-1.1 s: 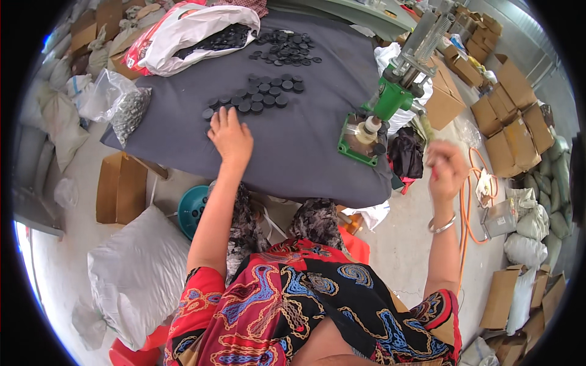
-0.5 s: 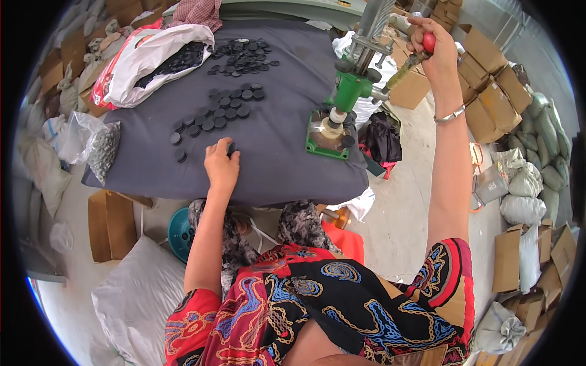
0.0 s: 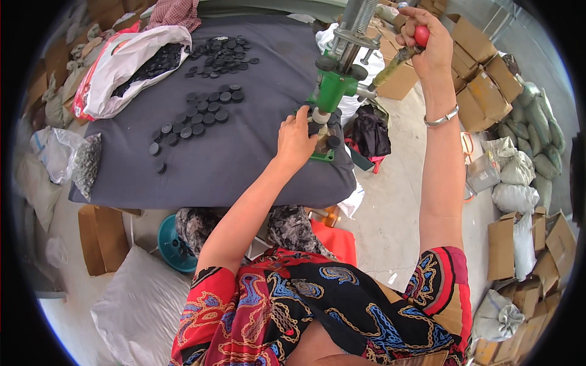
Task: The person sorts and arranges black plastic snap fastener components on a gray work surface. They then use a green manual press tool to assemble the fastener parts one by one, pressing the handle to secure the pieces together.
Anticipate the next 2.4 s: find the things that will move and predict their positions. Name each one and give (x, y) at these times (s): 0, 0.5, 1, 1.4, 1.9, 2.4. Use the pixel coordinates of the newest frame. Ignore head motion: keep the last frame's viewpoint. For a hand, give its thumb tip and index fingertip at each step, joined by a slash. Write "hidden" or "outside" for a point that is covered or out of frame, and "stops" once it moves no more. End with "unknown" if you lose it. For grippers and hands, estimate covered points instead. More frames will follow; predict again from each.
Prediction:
press lever with red knob: (402, 57) (399, 92) (388, 146) (403, 63) (402, 57) (403, 75)
black round fastener cap: (159, 167) (159, 167) (159, 167) (164, 162) (308, 129) hidden
left hand: (313, 137)/(306, 107) (319, 130)/(305, 102) (193, 149)/(179, 136) (171, 163)/(160, 155) (311, 138)/(300, 107) (324, 129)/(303, 98)
right hand: (421, 17)/(401, 10) (430, 74)/(411, 63) (398, 145)/(387, 136) (420, 24)/(404, 18) (415, 18)/(399, 10) (429, 43)/(411, 35)

